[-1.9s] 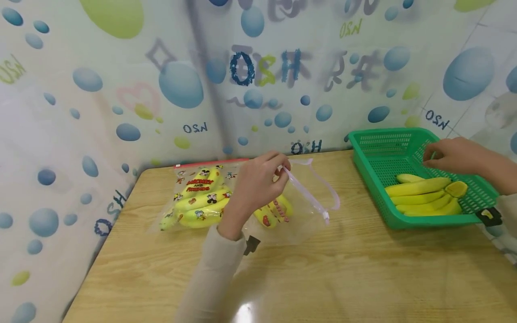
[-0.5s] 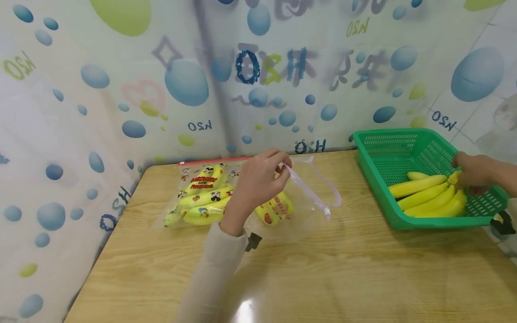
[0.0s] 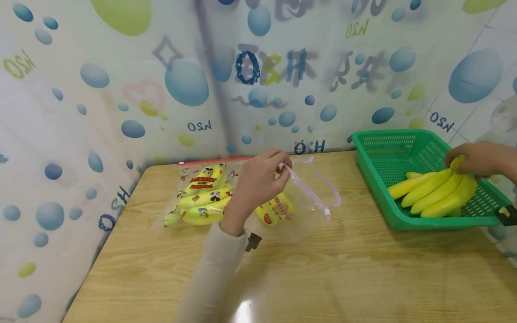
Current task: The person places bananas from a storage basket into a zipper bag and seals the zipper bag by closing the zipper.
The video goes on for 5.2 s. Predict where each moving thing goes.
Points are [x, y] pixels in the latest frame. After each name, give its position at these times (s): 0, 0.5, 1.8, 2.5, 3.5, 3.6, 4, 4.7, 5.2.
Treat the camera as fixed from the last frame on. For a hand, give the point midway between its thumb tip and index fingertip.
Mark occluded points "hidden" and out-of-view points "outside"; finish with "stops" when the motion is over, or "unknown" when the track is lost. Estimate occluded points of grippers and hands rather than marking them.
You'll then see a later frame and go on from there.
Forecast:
bunch of yellow bananas: hidden [428, 168] [355, 173] [325, 181] [302, 186] [301, 186] [299, 188] [296, 192] [291, 192]

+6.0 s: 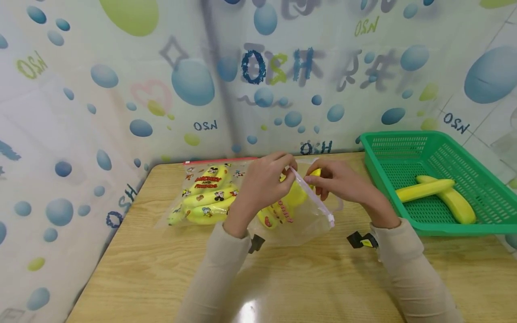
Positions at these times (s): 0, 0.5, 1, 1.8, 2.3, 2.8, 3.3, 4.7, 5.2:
right hand: [303, 181] [302, 183] [300, 185] [297, 190] [298, 182] [309, 172] [344, 167] [394, 198] unknown

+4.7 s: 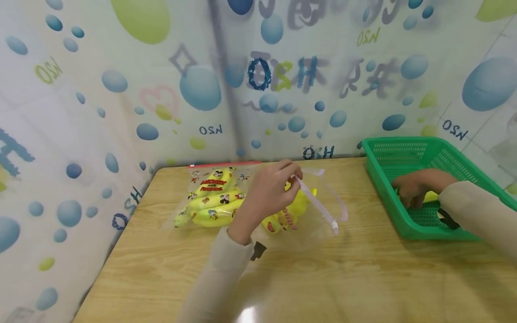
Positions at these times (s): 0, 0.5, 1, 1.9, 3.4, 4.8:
single yellow banana: [431, 196] [427, 195] [423, 194] [426, 155] [342, 170] [315, 189]

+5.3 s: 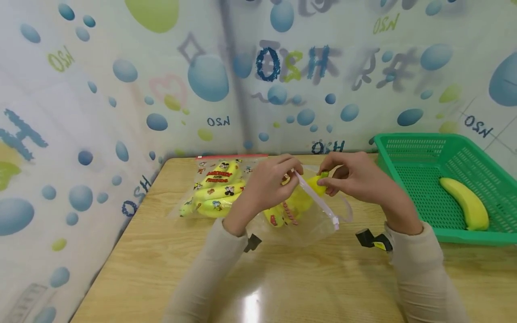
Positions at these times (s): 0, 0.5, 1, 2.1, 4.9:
single yellow banana: [309, 189] [302, 197] [303, 200] [306, 197] [306, 197]
right hand: [316, 181] [309, 191] [310, 196] [355, 176] unknown

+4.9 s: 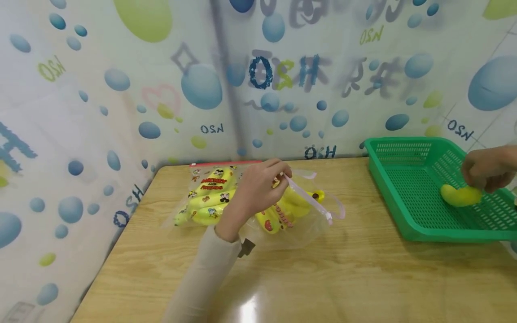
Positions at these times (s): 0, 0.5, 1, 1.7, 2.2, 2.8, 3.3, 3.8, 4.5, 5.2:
single yellow banana: hidden hidden hidden [354, 176] [328, 184] [305, 190] [298, 199] [295, 204] [296, 207] [298, 206]

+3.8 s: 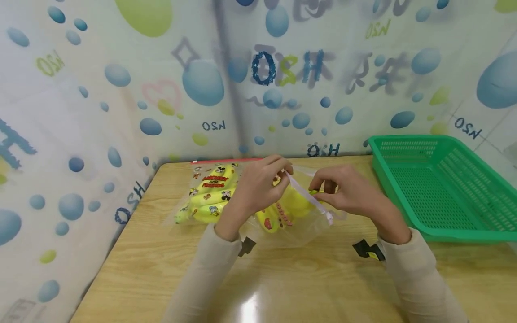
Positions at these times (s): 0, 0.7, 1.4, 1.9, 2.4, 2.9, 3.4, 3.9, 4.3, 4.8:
clear zipper bag with pink lettering and lilac zipper: [296, 207] [296, 208] [293, 206] [294, 205] [299, 193] [303, 189] [309, 200] [311, 200] stops
left hand: [283, 175] [284, 174] [281, 171] [280, 170] [278, 161] [272, 167] [286, 174] [300, 159] [342, 153] [343, 158]
right hand: [308, 196] [315, 202] [326, 222] [331, 208] [338, 164] [343, 149] [341, 151] [343, 156] [346, 158] [349, 156]

